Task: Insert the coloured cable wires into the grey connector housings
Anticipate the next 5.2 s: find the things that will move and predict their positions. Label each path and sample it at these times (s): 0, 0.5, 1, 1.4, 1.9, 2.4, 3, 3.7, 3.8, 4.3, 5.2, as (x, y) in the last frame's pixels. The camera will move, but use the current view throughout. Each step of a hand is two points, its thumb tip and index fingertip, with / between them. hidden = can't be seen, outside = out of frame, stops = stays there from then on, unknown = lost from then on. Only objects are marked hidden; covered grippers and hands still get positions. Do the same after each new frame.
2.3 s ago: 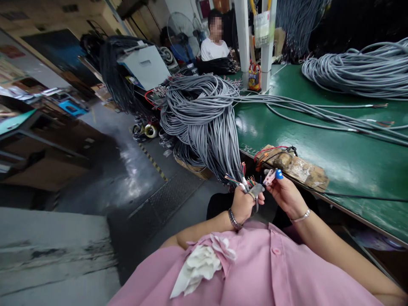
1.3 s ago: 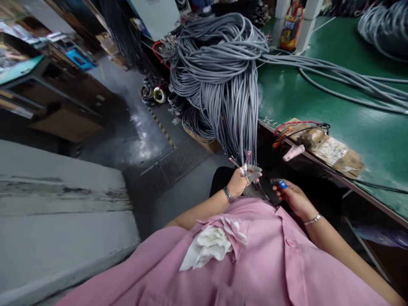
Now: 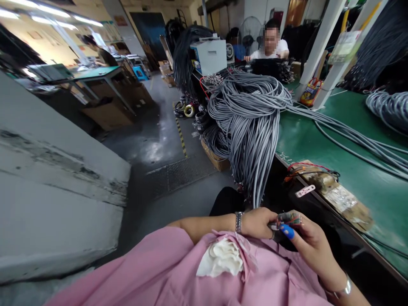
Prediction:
grey cable with coloured wires: (279, 224) (302, 225) (285, 210) (276, 206) (279, 203) (277, 198) (277, 197) (291, 205) (292, 205) (295, 205) (291, 202)
grey cable with coloured wires: (238, 199) (234, 202) (267, 205) (257, 197) (263, 196) (258, 191) (258, 185) (280, 181) (281, 181) (284, 183) (271, 185)
left hand: (282, 242)/(280, 234) (259, 212)/(264, 212) (291, 219)/(289, 217) (282, 210)/(274, 211) (285, 208)/(279, 214) (278, 197)/(276, 202) (279, 196)/(272, 200) (289, 200)/(289, 202) (289, 199)/(291, 202) (294, 200)/(294, 203) (293, 201)/(285, 203)
right hand: (285, 233)/(279, 222) (309, 230)/(307, 220) (292, 215)/(289, 218) (309, 212)/(305, 211) (287, 202)/(285, 203) (284, 207)/(285, 210) (294, 210)/(289, 209) (320, 190)/(301, 190) (320, 188)/(300, 187) (323, 187)/(301, 186) (317, 192)/(303, 195)

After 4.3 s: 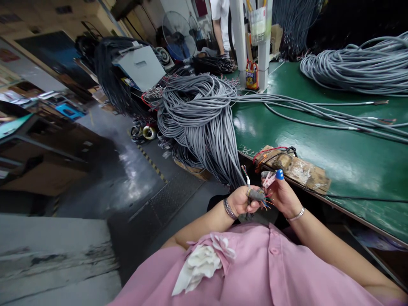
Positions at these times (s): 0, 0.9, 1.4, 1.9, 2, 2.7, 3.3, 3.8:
grey cable with coloured wires: (248, 181) (237, 190) (240, 188) (233, 193) (234, 192) (237, 193) (239, 196) (241, 195)
left hand: (261, 195)/(263, 197) (259, 197)/(254, 201) (261, 194)/(259, 199) (256, 196)/(253, 202) (257, 195)/(254, 200) (259, 195)/(255, 201) (260, 193)/(257, 200) (261, 192)/(259, 199)
right hand: (280, 171)/(265, 176) (277, 177)/(269, 184) (276, 175)/(266, 179) stops

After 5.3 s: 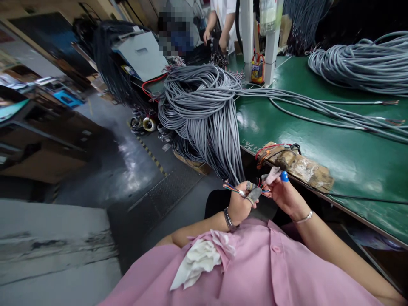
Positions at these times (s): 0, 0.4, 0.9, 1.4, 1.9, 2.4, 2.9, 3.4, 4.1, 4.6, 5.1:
grey cable with coloured wires: (260, 190) (260, 199) (262, 197) (258, 196) (253, 191) (264, 190) (264, 190) (263, 191) (263, 188) (261, 188) (260, 184)
grey cable with coloured wires: (240, 193) (247, 199) (243, 194) (237, 196) (232, 192) (243, 184) (244, 183) (241, 189) (244, 186) (238, 188) (240, 185)
left hand: (261, 189)/(256, 194) (266, 204)/(262, 205) (263, 195)/(262, 202) (259, 197)/(259, 203) (253, 190)/(252, 195) (266, 190)/(264, 196) (266, 189)/(263, 194) (264, 191)/(261, 197) (265, 188)/(263, 194) (261, 189)/(259, 194) (262, 184)/(260, 188)
right hand: (282, 174)/(267, 180) (261, 196)/(262, 197) (270, 198)/(268, 196) (261, 195)/(263, 197) (260, 196)/(263, 198) (284, 172)/(273, 179) (284, 167)/(269, 174) (279, 173)/(270, 177) stops

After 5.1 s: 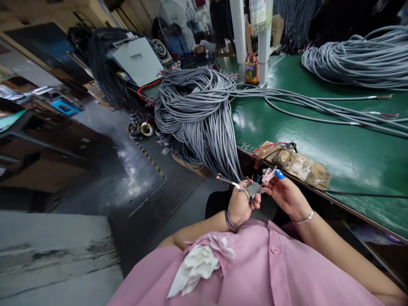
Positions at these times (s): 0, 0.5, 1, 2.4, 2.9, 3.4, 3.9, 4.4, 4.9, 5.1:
grey cable with coloured wires: (256, 184) (255, 185) (253, 186) (254, 199) (254, 197) (253, 194) (249, 187) (256, 188) (251, 186) (252, 185)
grey cable with coloured wires: (237, 186) (237, 185) (236, 193) (244, 202) (240, 202) (238, 199) (232, 191) (241, 188) (236, 193) (239, 191)
left hand: (258, 184)/(256, 189) (257, 185)/(256, 189) (256, 188)/(254, 191) (262, 203)/(260, 206) (260, 200)/(258, 203) (257, 196)/(255, 201) (253, 188)/(254, 195) (263, 189)/(262, 195) (256, 188)/(256, 193) (257, 186)/(257, 191)
right hand: (276, 172)/(269, 175) (277, 172)/(270, 173) (276, 172)/(267, 176) (261, 197)/(259, 197) (259, 193)/(259, 195) (258, 192)/(257, 192) (277, 176)/(266, 182) (276, 168)/(268, 171) (274, 170)/(266, 176) (274, 170)/(267, 175)

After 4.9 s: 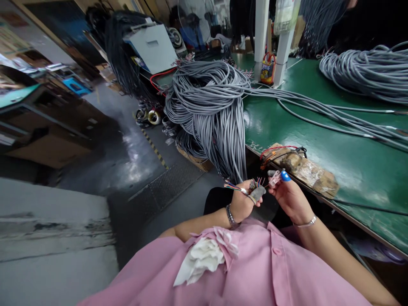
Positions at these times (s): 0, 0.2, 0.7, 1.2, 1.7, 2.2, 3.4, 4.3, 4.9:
grey cable with coloured wires: (259, 186) (260, 185) (261, 188) (263, 201) (237, 235) hidden hidden hidden hidden
grey cable with coloured wires: (243, 190) (246, 189) (248, 193) (251, 204) (210, 210) (209, 219) (263, 210) (259, 201) (259, 200)
left hand: (264, 188)/(263, 193) (266, 186)/(264, 191) (266, 190)/(262, 196) (270, 210)/(267, 209) (229, 202)/(232, 206) (228, 216)/(230, 220) (271, 219)/(266, 217) (260, 198)/(259, 201) (260, 199)/(255, 204)
right hand: (284, 173)/(275, 177) (283, 173)/(275, 177) (290, 174)/(276, 175) (293, 195)/(289, 193) (279, 211)/(276, 207) (244, 216)/(243, 211) (268, 210)/(269, 207) (264, 208)/(270, 214) (280, 207)/(272, 205)

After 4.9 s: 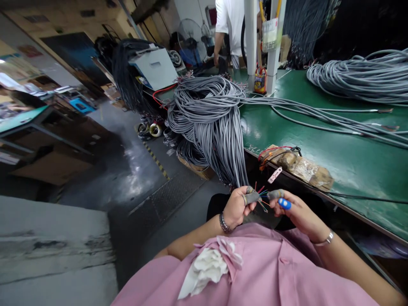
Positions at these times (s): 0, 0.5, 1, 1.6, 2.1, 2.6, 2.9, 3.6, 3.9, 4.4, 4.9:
grey cable with coloured wires: (259, 196) (266, 201) (265, 200) (262, 198) (263, 198) (259, 195) (260, 195) (260, 195) (267, 196) (269, 192) (269, 191)
left hand: (259, 195)/(255, 200) (268, 201)/(263, 208) (267, 199)/(262, 206) (263, 197)/(258, 205) (264, 198)/(259, 205) (259, 193)/(256, 201) (259, 194)/(257, 201) (259, 193)/(255, 199) (267, 193)/(263, 196) (268, 189)/(266, 192) (268, 189)/(265, 192)
right hand: (278, 200)/(272, 201) (269, 195)/(269, 197) (268, 194)/(269, 197) (266, 197)/(266, 197) (267, 195)/(267, 197) (266, 197)/(266, 197) (266, 196)/(267, 199) (281, 186)/(272, 192) (280, 174)/(270, 178) (285, 167)/(274, 174) (285, 168)/(275, 174)

